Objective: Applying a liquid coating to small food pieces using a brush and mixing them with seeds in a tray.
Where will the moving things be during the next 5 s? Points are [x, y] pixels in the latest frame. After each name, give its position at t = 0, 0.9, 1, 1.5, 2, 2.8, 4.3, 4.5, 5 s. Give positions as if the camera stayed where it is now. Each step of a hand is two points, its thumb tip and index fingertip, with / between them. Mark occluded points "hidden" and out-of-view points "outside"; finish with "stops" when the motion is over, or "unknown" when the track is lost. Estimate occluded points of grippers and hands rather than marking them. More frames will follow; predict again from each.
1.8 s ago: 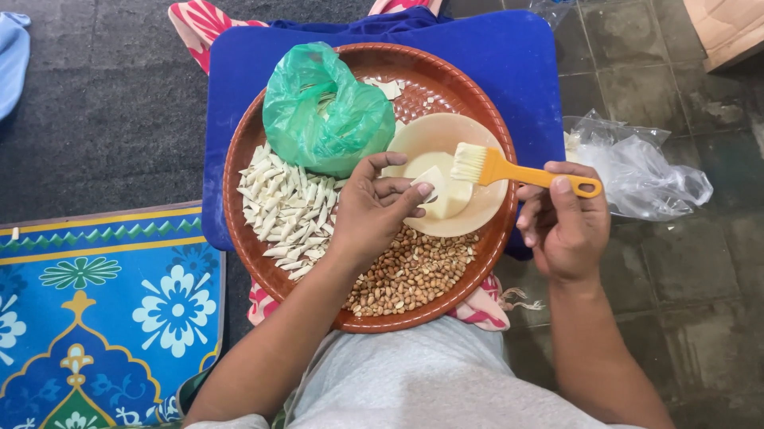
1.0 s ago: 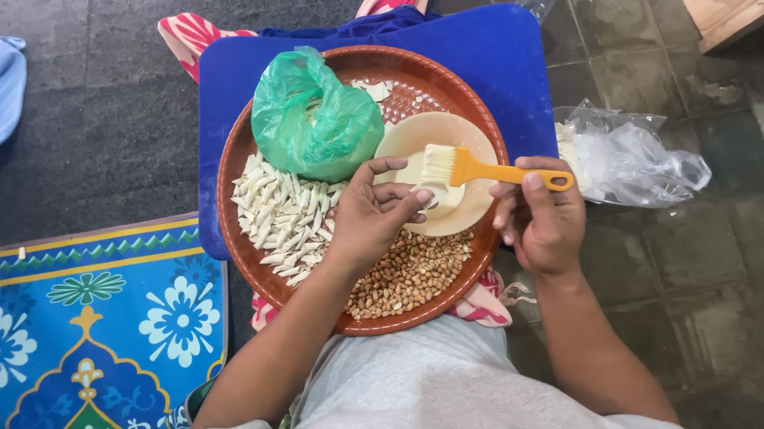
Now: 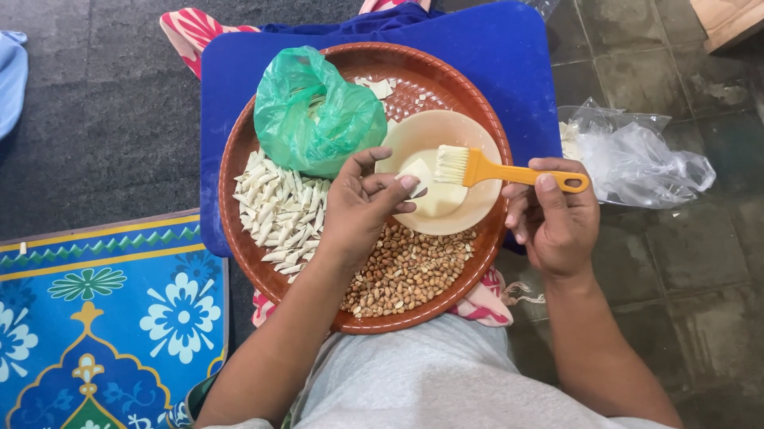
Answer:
orange pastry brush: [505, 173] [515, 165] [500, 165] [503, 171] [504, 176] [493, 166] [488, 174] stops
small square dough wrapper: [413, 179] [409, 178] [411, 181] [415, 186] [410, 187] [415, 192] [432, 205] stops
left hand: [407, 179]/[385, 154] [400, 185]/[384, 166] [400, 188]/[386, 169] [412, 195]/[391, 179] [408, 198]/[387, 178] [411, 202]/[393, 184] [423, 224]/[406, 197] [419, 227]/[404, 197] [428, 230]/[406, 199]
right hand: [551, 177]/[541, 164] [553, 161]/[541, 152] [527, 157]/[516, 151] [548, 173]/[537, 162] [548, 180]/[537, 169] [525, 162]/[515, 154] [439, 221]/[438, 214] stops

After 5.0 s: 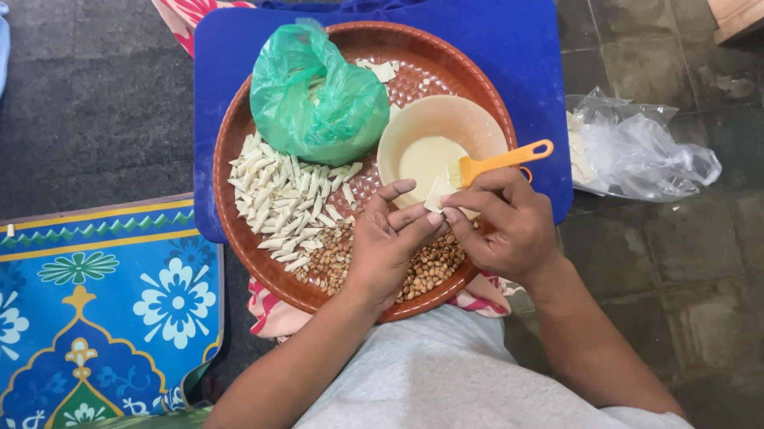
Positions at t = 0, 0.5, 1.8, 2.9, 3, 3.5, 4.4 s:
small square dough wrapper: [441, 195] [437, 196] [433, 213] [435, 215] [435, 215] [433, 219] [438, 216]
left hand: [432, 219]/[409, 187] [430, 215]/[410, 190] [424, 219]/[391, 194] [436, 224]/[389, 200] [440, 226]/[390, 201] [442, 227]/[393, 198] [432, 225]/[394, 192]
right hand: [450, 209]/[448, 201] [449, 209]/[443, 204] [449, 221]/[448, 205] [447, 231]/[441, 204] [447, 232]/[441, 206] [445, 231]/[438, 204] [449, 236]/[443, 209]

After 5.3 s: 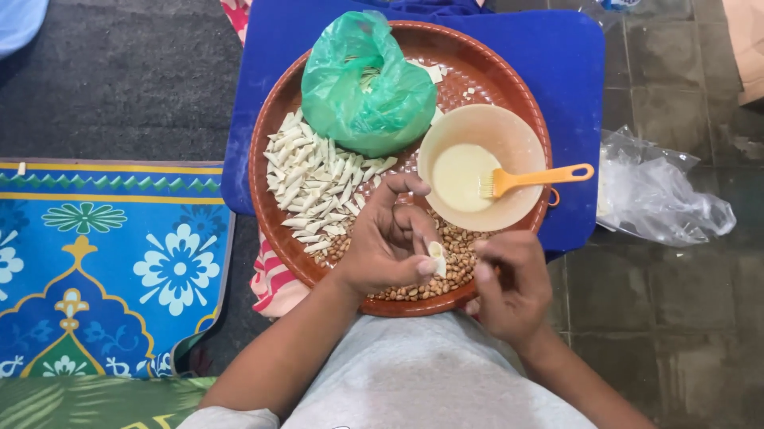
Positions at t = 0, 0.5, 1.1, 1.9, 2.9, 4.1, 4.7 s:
small square dough wrapper: [437, 256] [456, 253] [435, 227] [395, 183] hidden hidden hidden
left hand: [433, 268]/[421, 187] [453, 263]/[431, 186] [427, 231]/[399, 166] [381, 178]/[362, 158] [254, 165]/[264, 138] [317, 213]/[312, 199] [394, 286]/[395, 278]
right hand: [475, 265]/[474, 246] [463, 264]/[465, 240] [465, 249]/[475, 223] [462, 263]/[462, 252] [452, 266]/[444, 260] [422, 280]/[413, 268] [441, 293]/[438, 287]

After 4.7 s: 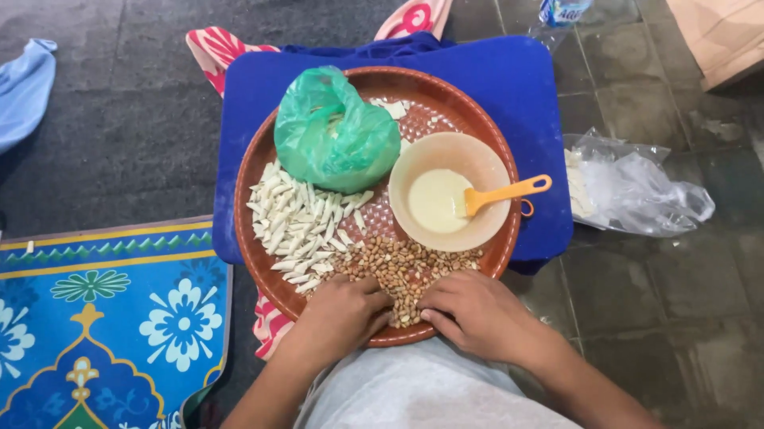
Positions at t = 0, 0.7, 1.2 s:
left hand: [385, 315]/[384, 306] [400, 310]/[402, 297] [413, 309]/[419, 297]
right hand: [427, 315]/[425, 310] [436, 302]/[428, 302] [499, 304]/[533, 299]

